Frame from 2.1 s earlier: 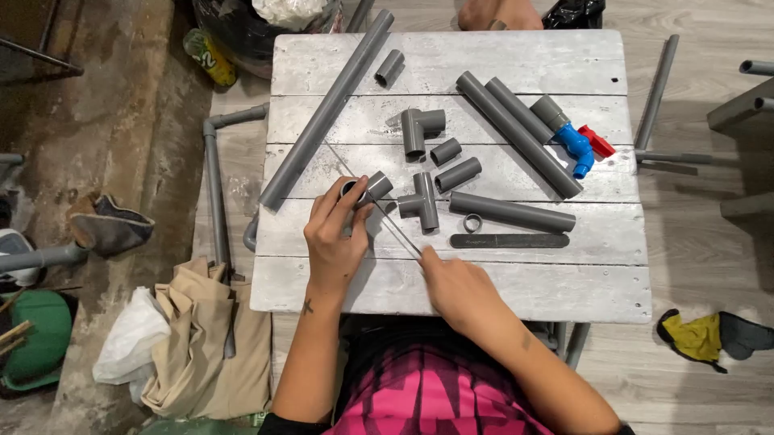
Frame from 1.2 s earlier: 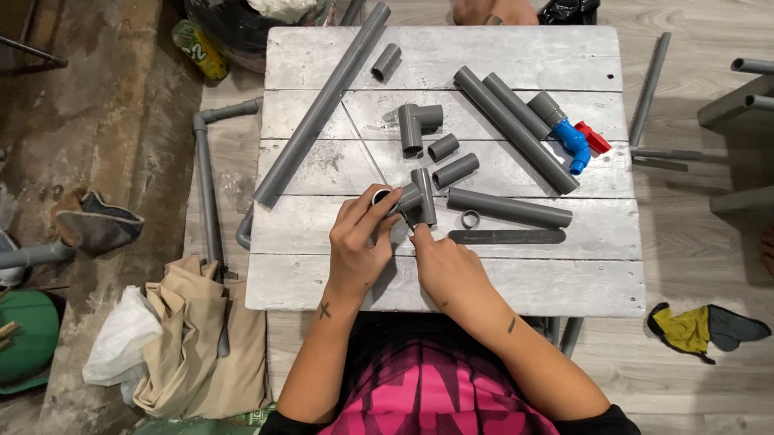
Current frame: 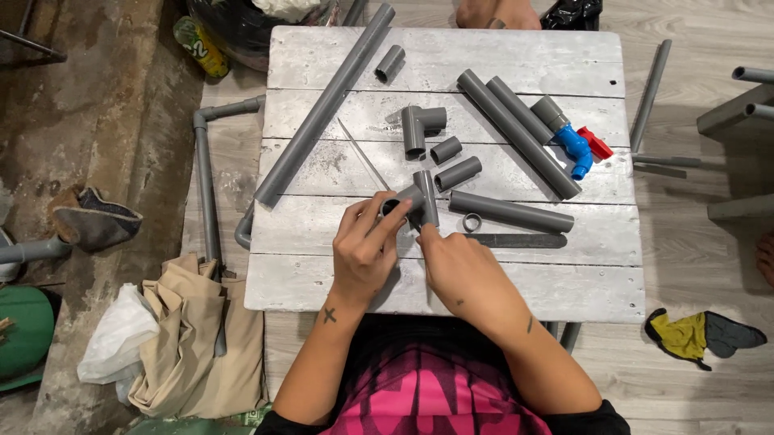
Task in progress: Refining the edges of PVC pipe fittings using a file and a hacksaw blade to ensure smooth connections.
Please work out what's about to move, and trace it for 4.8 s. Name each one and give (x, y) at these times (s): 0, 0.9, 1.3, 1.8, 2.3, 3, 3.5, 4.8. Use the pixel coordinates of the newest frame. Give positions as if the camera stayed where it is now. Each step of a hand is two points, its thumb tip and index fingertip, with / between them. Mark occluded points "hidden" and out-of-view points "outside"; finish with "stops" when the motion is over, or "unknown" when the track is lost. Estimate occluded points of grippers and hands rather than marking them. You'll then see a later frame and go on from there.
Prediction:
gray PVC tee fitting: (400, 208) (374, 195) (374, 195) (376, 194) (374, 191) (378, 191) stops
hacksaw blade: (381, 181) (391, 208) (377, 193) (408, 229) (372, 184) (369, 177) (385, 199) (404, 231)
left hand: (405, 215)/(412, 196) (381, 206)/(381, 177) (377, 209)/(379, 176) (381, 206)/(378, 174) (382, 195)/(379, 169) (385, 197)/(384, 171) (376, 208)/(384, 175) (387, 198)/(388, 172)
right hand: (432, 247)/(435, 255) (440, 285)/(447, 264) (425, 270)/(432, 250) (454, 301)/(459, 286) (427, 252)/(423, 245) (419, 250)/(412, 242) (434, 278)/(433, 255) (457, 306)/(448, 292)

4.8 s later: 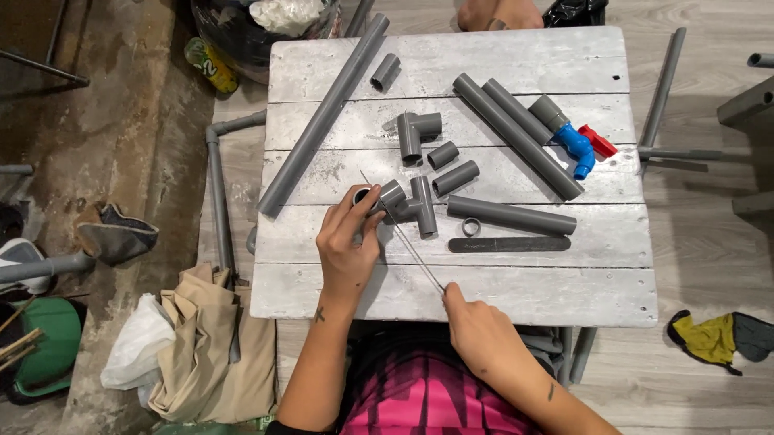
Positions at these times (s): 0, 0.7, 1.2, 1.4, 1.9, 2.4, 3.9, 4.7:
hacksaw blade: (405, 238) (408, 237) (372, 175) (394, 209) (368, 177) (396, 214) (392, 201) (376, 175)
right hand: (461, 313)/(453, 298) (450, 313)/(455, 297) (416, 254)/(417, 237) (443, 295)/(443, 274) (419, 246)/(414, 231) (448, 292)/(443, 279) (439, 278)/(437, 270) (422, 249)/(424, 246)

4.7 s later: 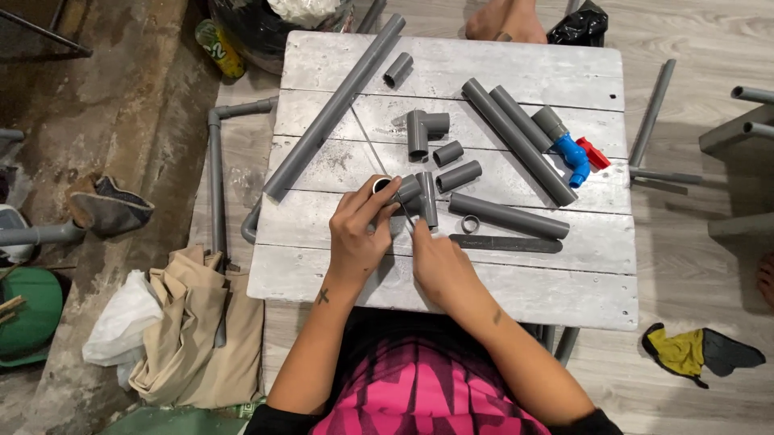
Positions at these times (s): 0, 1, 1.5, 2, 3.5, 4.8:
gray PVC tee fitting: (392, 196) (393, 195) (394, 195) (393, 196) (393, 193) (372, 194)
hacksaw blade: (383, 170) (395, 190) (408, 210) (408, 214) (410, 215) (367, 178)
left hand: (398, 200)/(404, 176) (397, 200)/(402, 175) (392, 208)/(399, 176) (398, 200)/(403, 176) (398, 198)/(402, 173) (386, 204)/(356, 162)
right hand: (422, 245)/(422, 243) (437, 267)/(434, 254) (442, 286)/(449, 280) (448, 294)/(448, 283) (445, 291)/(450, 283) (417, 238)/(418, 239)

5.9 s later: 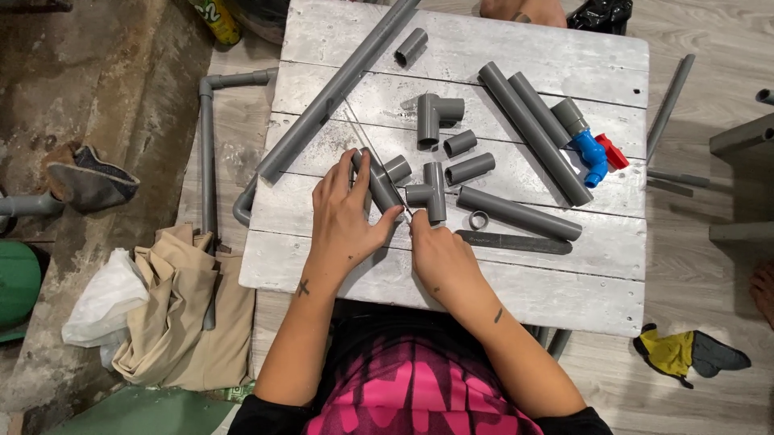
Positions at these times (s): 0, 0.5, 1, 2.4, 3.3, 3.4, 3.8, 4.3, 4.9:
gray PVC tee fitting: (381, 180) (383, 181) (382, 180) (390, 183) (373, 179) (385, 188) (420, 218) (399, 208) (390, 214)
hacksaw blade: (376, 157) (378, 158) (378, 159) (380, 161) (428, 151) (446, 160) (482, 166) (499, 168) (493, 169)
left hand: (403, 209)/(368, 155) (404, 211)/(370, 155) (404, 214)/(387, 155) (394, 189)/(391, 164) (388, 213)/(401, 213) (400, 227)/(412, 231) (415, 265)/(410, 270) (362, 211)/(356, 179) (354, 209)/(358, 184)
right hand: (416, 234)/(421, 237) (418, 235)/(421, 238) (419, 234)/(422, 239) (425, 257)/(421, 248) (462, 243)/(453, 244) (476, 248)/(465, 251) (493, 256)/(490, 254) (494, 249)/(491, 257) (490, 250)/(489, 256)

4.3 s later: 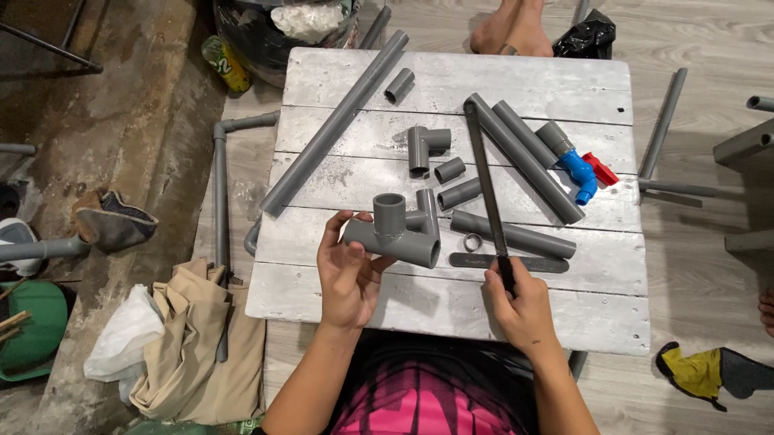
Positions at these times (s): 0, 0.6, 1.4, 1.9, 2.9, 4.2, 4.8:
gray PVC tee fitting: (391, 237) (384, 243) (372, 255) (355, 253) (376, 288) (392, 251) (421, 271)
hacksaw blade: (489, 193) (483, 194) (482, 196) (482, 195) (479, 194) (445, 213) (521, 148)
left hand: (354, 242)/(350, 212) (349, 240)/(354, 216) (346, 238)/(364, 212) (347, 245)/(371, 216) (366, 247)/(374, 236) (394, 293)/(369, 280) (418, 309)/(412, 315)
right hand: (489, 272)/(488, 280) (486, 273)/(486, 279) (486, 273)/(485, 281) (486, 273)/(486, 281) (486, 272)/(486, 280) (470, 297)/(465, 297) (461, 275)/(485, 285)

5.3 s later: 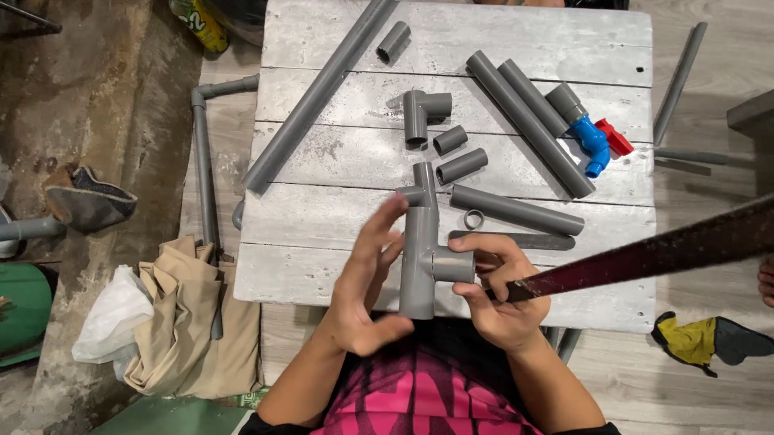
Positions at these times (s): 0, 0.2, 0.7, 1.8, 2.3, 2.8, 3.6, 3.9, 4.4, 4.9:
gray PVC tee fitting: (426, 263) (417, 258) (385, 223) (393, 224) (381, 221) (371, 225) stops
hacksaw blade: (653, 256) (639, 193) (443, 183) (377, 172) (375, 172) (371, 187) (367, 193) stops
left hand: (422, 326)/(407, 227) (392, 248)/(393, 187) (381, 225)/(363, 187) (392, 226)/(375, 191) (374, 201)/(364, 179) (361, 200)/(352, 180) (398, 261)/(354, 192) stops
right hand: (451, 281)/(499, 306) (448, 268)/(488, 295) (452, 252)/(442, 268) (423, 260)/(417, 272) (412, 254)/(408, 255) (413, 263)/(408, 261) (405, 275)/(409, 249) (405, 278)/(406, 246) (405, 280)/(409, 247) (411, 273)/(408, 251)

